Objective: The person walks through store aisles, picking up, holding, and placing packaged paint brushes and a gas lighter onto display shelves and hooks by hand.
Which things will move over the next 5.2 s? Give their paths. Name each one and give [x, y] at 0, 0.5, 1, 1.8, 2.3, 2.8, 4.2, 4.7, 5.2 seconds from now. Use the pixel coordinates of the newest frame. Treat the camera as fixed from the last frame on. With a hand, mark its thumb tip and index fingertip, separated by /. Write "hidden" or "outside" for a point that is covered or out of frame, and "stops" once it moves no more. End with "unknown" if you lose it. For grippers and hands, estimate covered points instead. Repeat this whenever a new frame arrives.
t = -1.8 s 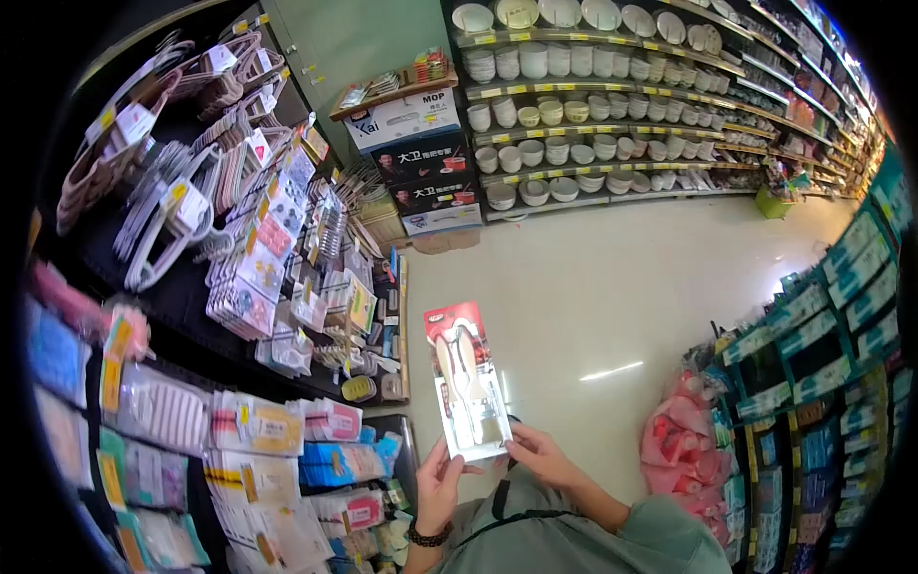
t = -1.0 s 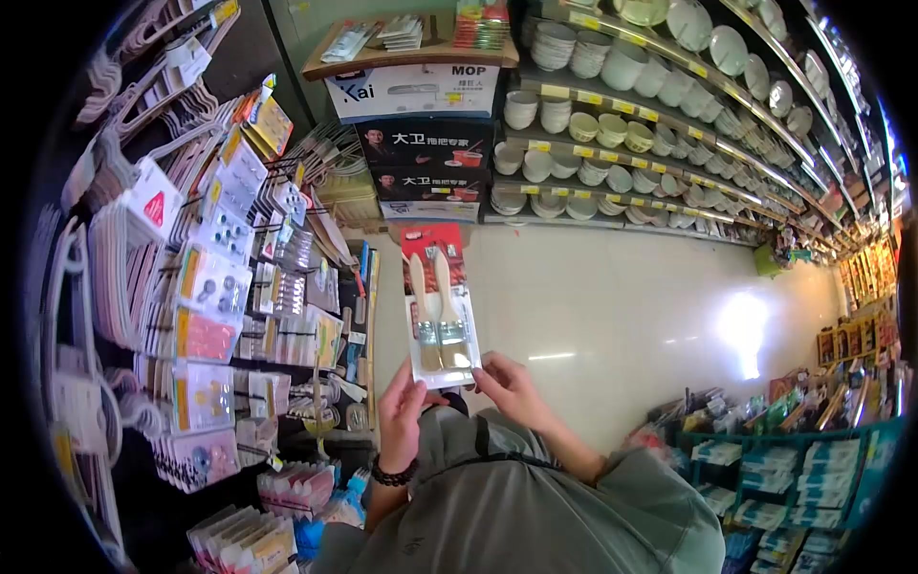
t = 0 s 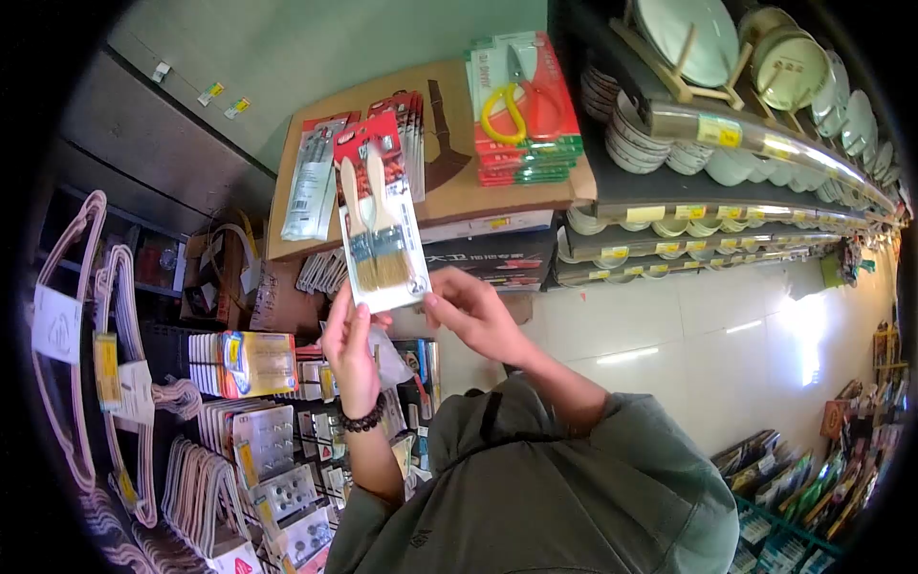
red and white pack of two brushes: [379, 215] [375, 140] [380, 137] hidden hidden hidden hidden hidden hidden
left hand: [362, 305]/[355, 274] [348, 197]/[345, 181] [348, 179]/[354, 163] [623, 529]/[644, 528] outside outside outside unknown
right hand: [428, 300]/[424, 298] [394, 188]/[404, 197] [405, 185]/[415, 177] [619, 538]/[618, 527] outside outside outside outside unknown

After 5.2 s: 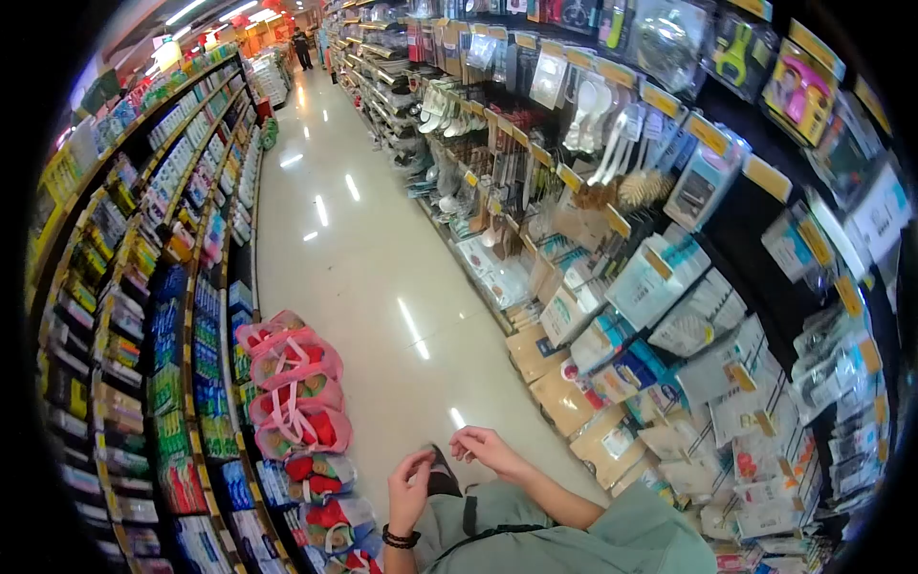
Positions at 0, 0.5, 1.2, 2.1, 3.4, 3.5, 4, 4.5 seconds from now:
red and white pack of two brushes: hidden hidden hidden hidden [355, 209] [326, 223] [306, 415] outside
left hand: [426, 463]/[429, 453] [360, 258]/[365, 254] [442, 149]/[445, 149] [486, 132]/[488, 133] [364, 210]/[355, 210] [343, 228]/[331, 230] [324, 396]/[319, 429] outside
right hand: [460, 438]/[451, 445] [417, 253]/[410, 260] [467, 148]/[465, 150] [486, 150]/[481, 148] [379, 213]/[367, 217] [354, 223]/[342, 227] [332, 381]/[326, 397] [379, 569]/[396, 555]

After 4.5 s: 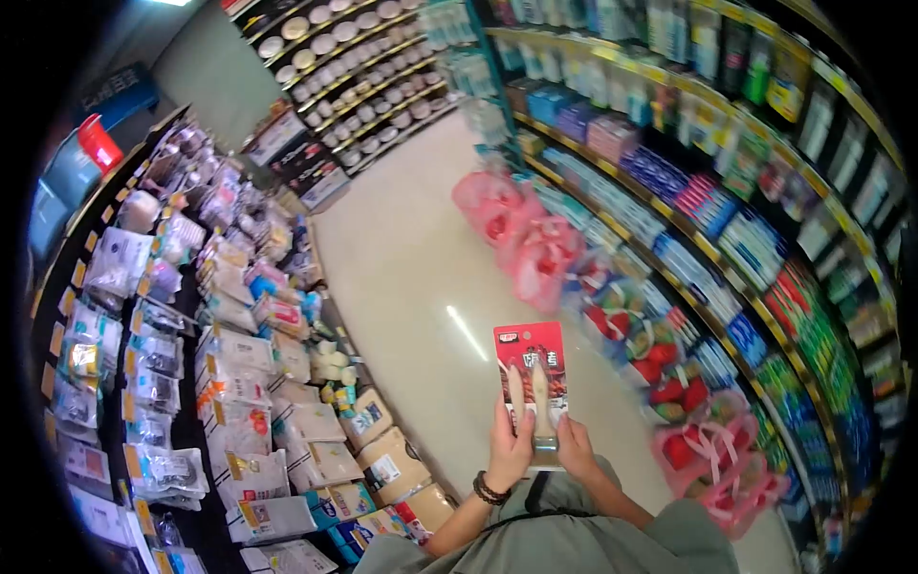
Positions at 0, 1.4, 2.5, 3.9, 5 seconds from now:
red and white pack of two brushes: [532, 387] [374, 178] [325, 126] [265, 132] [263, 125]
left hand: [530, 412]/[508, 384] [363, 166]/[350, 158] [316, 119]/[307, 116] [264, 122]/[258, 122] [258, 117]/[255, 117]
right hand: [558, 417]/[545, 433] [370, 160]/[361, 171] [314, 110]/[314, 111] [266, 122]/[265, 124] [260, 127]/[258, 129]

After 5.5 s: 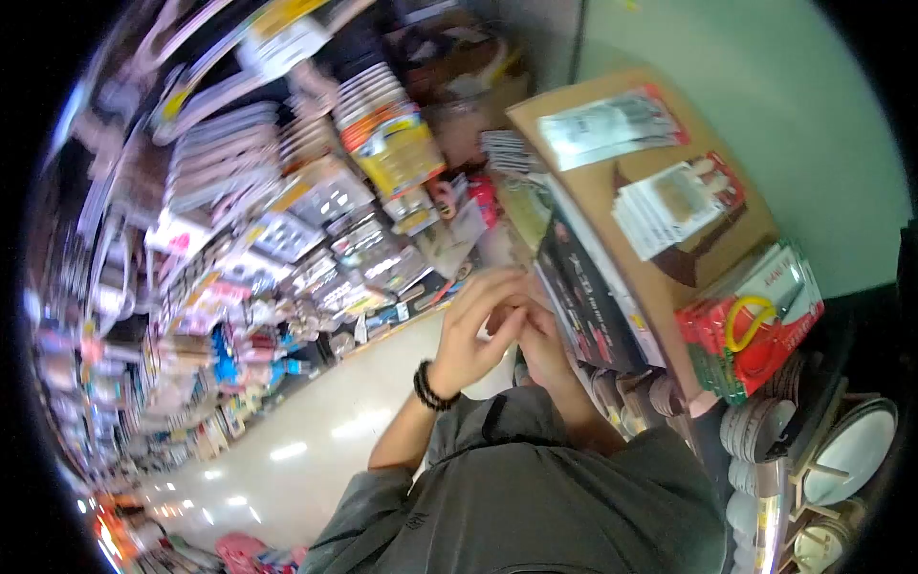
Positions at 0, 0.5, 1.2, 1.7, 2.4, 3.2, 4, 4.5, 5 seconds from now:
left hand: [519, 313]/[520, 284] [310, 501]/[300, 494] [247, 537]/[242, 534] [219, 538]/[215, 537] [190, 542]/[187, 541] [166, 529]/[165, 528] [152, 522]/[151, 521] [140, 505]/[139, 504] [139, 496]/[139, 494]
right hand: [509, 308]/[498, 304] [313, 484]/[308, 480] [234, 525]/[236, 528] [217, 531]/[219, 533] [185, 533]/[187, 535] [163, 521]/[165, 523] [151, 516]/[152, 517] [140, 499]/[141, 500] [136, 486]/[137, 487]

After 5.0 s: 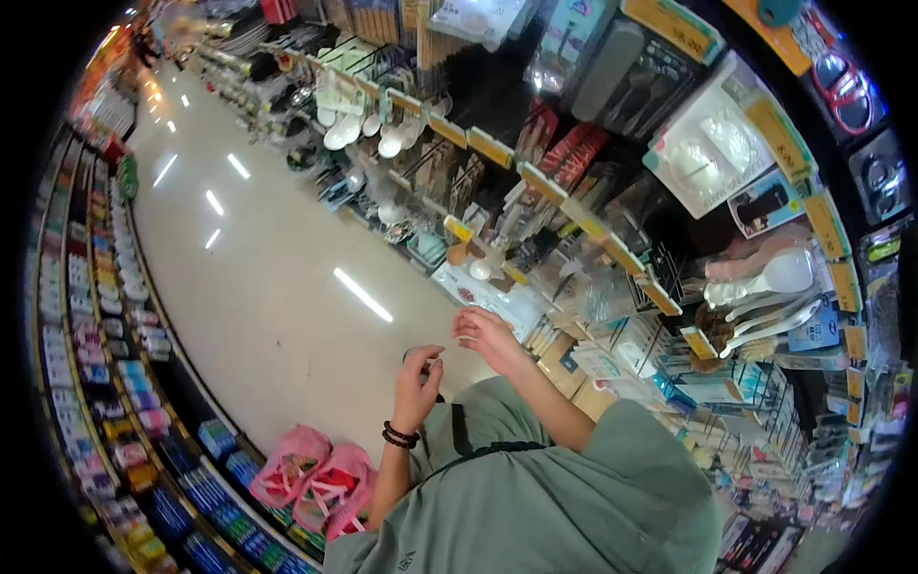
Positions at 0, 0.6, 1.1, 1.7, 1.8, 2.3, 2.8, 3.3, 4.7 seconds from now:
red and white pack of two brushes: hidden hidden hidden [503, 171] [492, 177] [439, 291] [527, 518] outside outside
left hand: [439, 364]/[440, 352] [453, 207]/[457, 188] [521, 153]/[515, 126] [479, 178]/[479, 171] [468, 179]/[468, 173] [416, 300]/[434, 285] [502, 523]/[531, 511] outside outside
right hand: [467, 314]/[457, 315] [501, 176]/[506, 173] [521, 174]/[517, 170] [458, 194]/[475, 200] [447, 198]/[467, 209] [403, 325]/[417, 313] [488, 525]/[499, 514] outside outside

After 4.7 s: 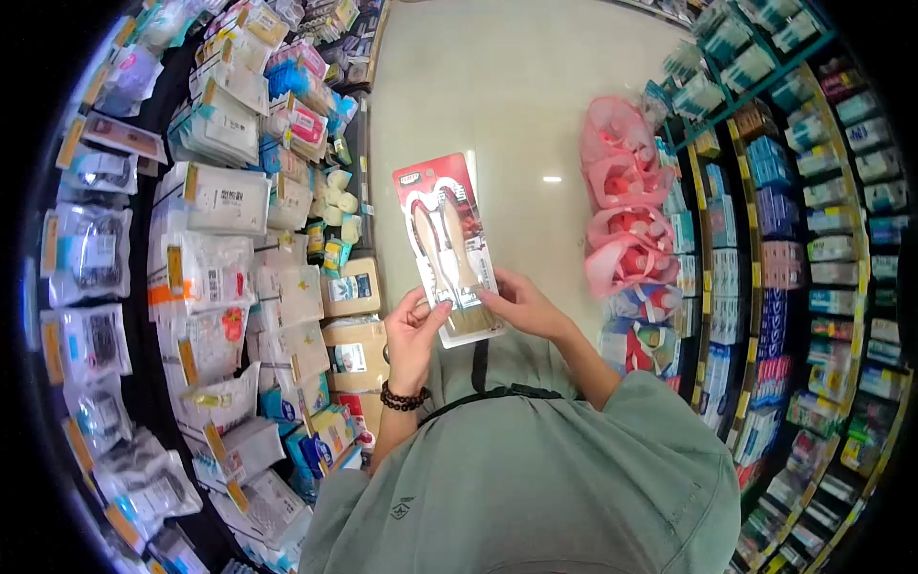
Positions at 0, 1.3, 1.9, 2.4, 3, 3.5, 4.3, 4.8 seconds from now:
red and white pack of two brushes: [449, 250] outside outside outside outside stops
left hand: [445, 307]/[439, 284] outside outside outside outside outside outside outside
right hand: [478, 296]/[466, 280] outside outside outside outside outside outside outside

